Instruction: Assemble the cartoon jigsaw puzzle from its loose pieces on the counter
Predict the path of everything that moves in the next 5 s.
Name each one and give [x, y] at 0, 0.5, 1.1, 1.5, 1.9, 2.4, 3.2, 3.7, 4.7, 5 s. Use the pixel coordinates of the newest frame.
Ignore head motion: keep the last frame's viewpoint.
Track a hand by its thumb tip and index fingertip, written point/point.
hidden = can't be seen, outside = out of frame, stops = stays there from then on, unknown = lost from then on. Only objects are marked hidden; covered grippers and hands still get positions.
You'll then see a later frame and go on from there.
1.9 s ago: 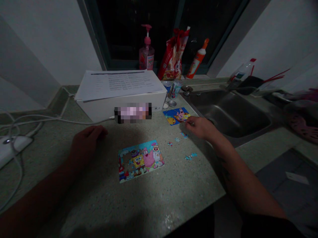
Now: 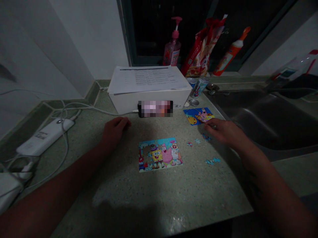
right hand: [205, 126]/[203, 127] [201, 128]/[198, 130] [192, 146]/[187, 143] [192, 145]/[187, 145] [189, 144]/[191, 144] [194, 144]/[187, 142] [193, 144]/[188, 143] [191, 145]/[189, 144] [191, 143]/[193, 144] [192, 145]/[190, 143]

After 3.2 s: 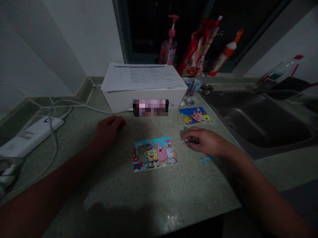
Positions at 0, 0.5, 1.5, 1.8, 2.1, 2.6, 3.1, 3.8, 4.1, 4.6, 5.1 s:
red and teal puzzle piece: [185, 141] [184, 141] [184, 141] [184, 141] [183, 141] [183, 142] [182, 142] [142, 158] [140, 159] stops
right hand: [188, 143]/[183, 142] [185, 144]/[184, 143] [186, 142]/[187, 143] [186, 144]/[185, 142] [185, 144]/[184, 142] [186, 144]/[186, 143] [182, 145]/[185, 143] [145, 159]/[143, 159] [144, 158]/[141, 161] stops

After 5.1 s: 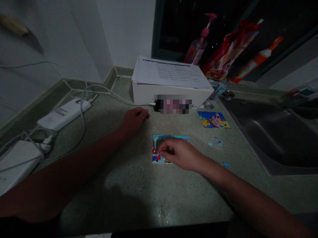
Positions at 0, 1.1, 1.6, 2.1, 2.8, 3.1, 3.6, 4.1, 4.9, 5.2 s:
right hand: [162, 153]/[159, 155] [162, 155]/[159, 158] [186, 136]/[182, 137] [216, 127]/[213, 129] [212, 131]/[209, 133] [212, 132]/[209, 135] stops

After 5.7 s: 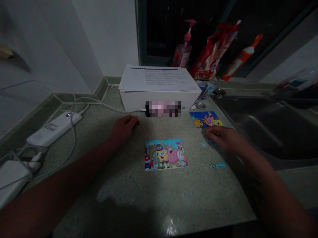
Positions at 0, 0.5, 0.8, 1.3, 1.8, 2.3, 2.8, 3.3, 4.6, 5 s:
right hand: [207, 133]/[205, 136] [207, 134]/[206, 136] [208, 134]/[206, 136] [213, 139]/[213, 140] [203, 147]/[205, 145] [204, 146]/[205, 145] [204, 146]/[206, 146] [203, 144]/[203, 144] stops

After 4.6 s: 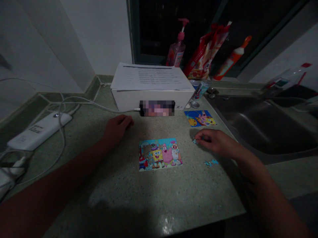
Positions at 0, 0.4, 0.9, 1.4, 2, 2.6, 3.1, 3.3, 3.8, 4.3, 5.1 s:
pale turquoise puzzle piece: [195, 141] [195, 141] [194, 140] [184, 137] [150, 145] [148, 145] [147, 146] [147, 147] stops
right hand: [197, 142]/[196, 142] [197, 142]/[196, 142] [197, 142]/[196, 141] [187, 138]/[186, 137] [154, 143]/[150, 144] [151, 144]/[147, 144] [150, 145]/[146, 146] [149, 146]/[145, 147] [149, 146]/[145, 147] [150, 147]/[145, 148] [149, 147]/[145, 151]

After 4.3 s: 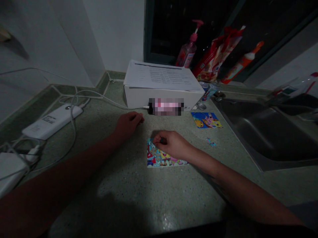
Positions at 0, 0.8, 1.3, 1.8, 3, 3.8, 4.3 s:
right hand: [157, 144]/[153, 145] [156, 145]/[152, 148] [156, 146]/[153, 149] [155, 147]/[151, 148] [157, 143]/[156, 148] [157, 147]/[156, 151] [156, 148]/[157, 152]

